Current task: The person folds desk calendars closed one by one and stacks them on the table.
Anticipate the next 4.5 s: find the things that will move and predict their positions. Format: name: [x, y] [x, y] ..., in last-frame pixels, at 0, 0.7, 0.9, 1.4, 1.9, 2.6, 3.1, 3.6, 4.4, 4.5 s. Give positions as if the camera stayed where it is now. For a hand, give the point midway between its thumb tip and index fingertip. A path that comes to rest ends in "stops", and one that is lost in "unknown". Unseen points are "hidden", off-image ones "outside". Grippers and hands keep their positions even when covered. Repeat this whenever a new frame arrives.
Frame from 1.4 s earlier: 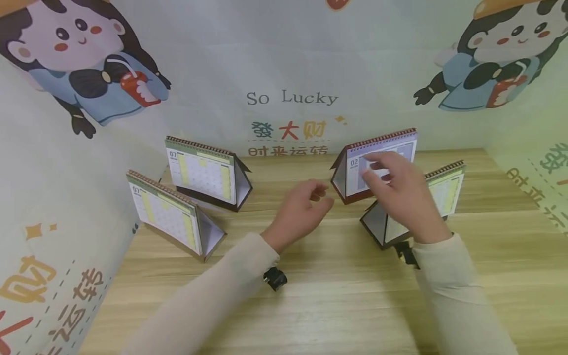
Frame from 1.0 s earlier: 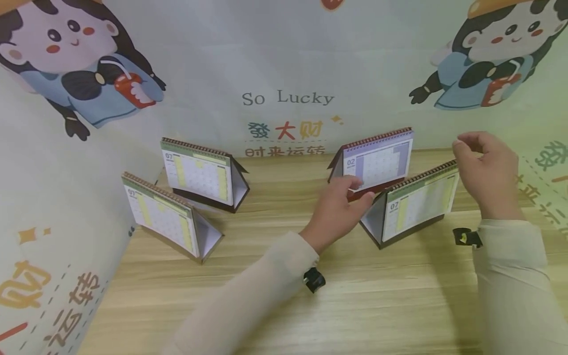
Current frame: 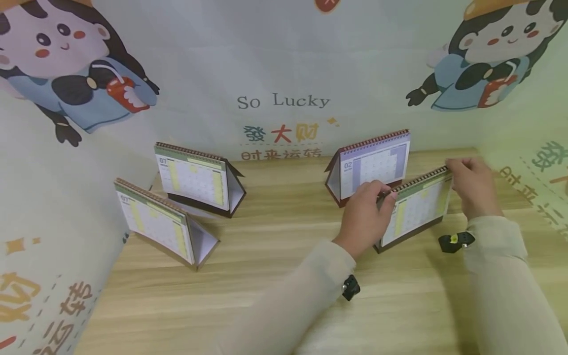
left hand: [379, 192] [378, 193] [377, 193] [375, 196] [375, 195] [375, 197] [369, 205] [366, 213] [376, 205] [376, 204]

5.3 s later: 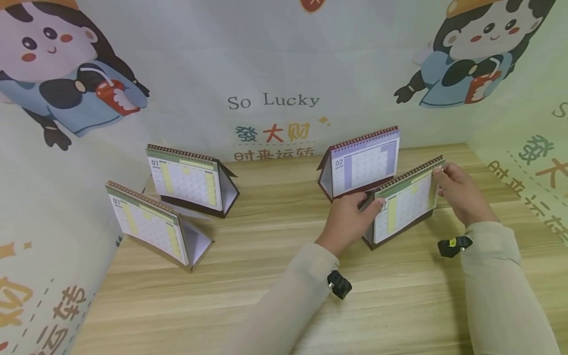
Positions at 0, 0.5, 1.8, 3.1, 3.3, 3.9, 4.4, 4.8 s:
left hand: [365, 202] [366, 192] [370, 185] stops
right hand: [414, 172] [416, 173] [413, 172] [415, 169] [432, 148] [453, 129] [467, 137] [453, 161]

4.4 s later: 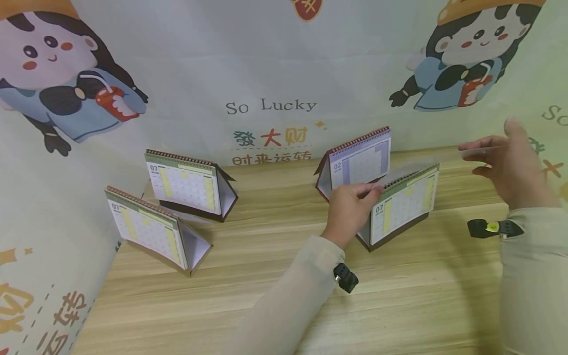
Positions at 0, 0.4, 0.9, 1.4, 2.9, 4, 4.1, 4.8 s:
left hand: [369, 188] [369, 188] [367, 188] [367, 188] [368, 190] [363, 202] [363, 203] [365, 198]
right hand: [460, 140] [447, 163] [440, 184] [425, 188] [407, 177] [400, 183] [400, 184] [404, 176]

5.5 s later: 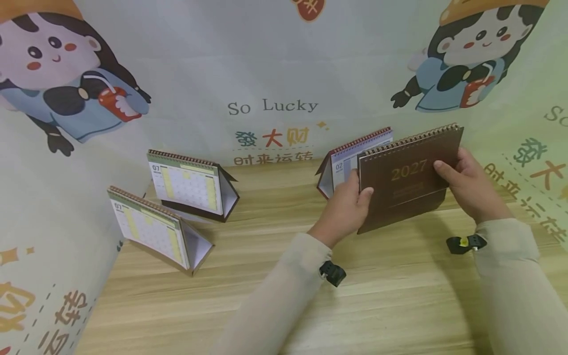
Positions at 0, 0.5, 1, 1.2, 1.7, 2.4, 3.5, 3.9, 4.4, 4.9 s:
brown 2027 desk calendar with green-yellow pages: [407, 179] [400, 187] [384, 186] [370, 189] [341, 195] [311, 217] [301, 244] stops
left hand: [353, 178] [347, 174] [330, 176] [319, 186] [293, 194] [267, 209] [258, 241] [258, 243] [283, 219] [284, 229]
right hand: [415, 154] [414, 166] [401, 168] [389, 169] [358, 176] [331, 194] [321, 221] [322, 224] [300, 211] [295, 220]

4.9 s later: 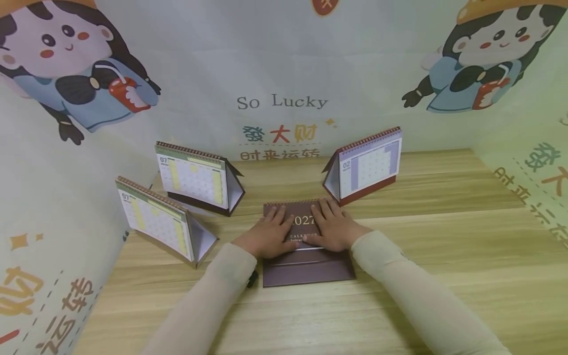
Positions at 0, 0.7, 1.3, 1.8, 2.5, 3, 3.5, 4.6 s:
brown 2027 desk calendar with green-yellow pages: [305, 243] [306, 242] [307, 242] [307, 242] [305, 233] [326, 221] [366, 220] [405, 238]
left hand: [289, 226] [289, 226] [274, 211] [261, 218] [255, 206] [275, 199] [310, 198] [348, 216]
right hand: [300, 217] [300, 219] [313, 204] [323, 215] [325, 196] [347, 186] [381, 183] [410, 207]

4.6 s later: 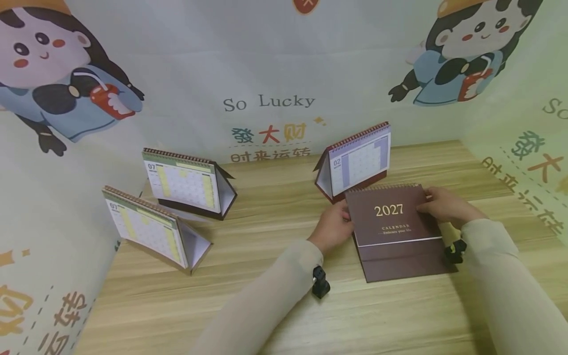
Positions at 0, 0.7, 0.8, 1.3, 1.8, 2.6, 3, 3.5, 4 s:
left hand: [341, 214] [340, 210] [334, 201] [320, 148] [324, 148] [323, 153] [322, 153] [319, 163] [321, 162]

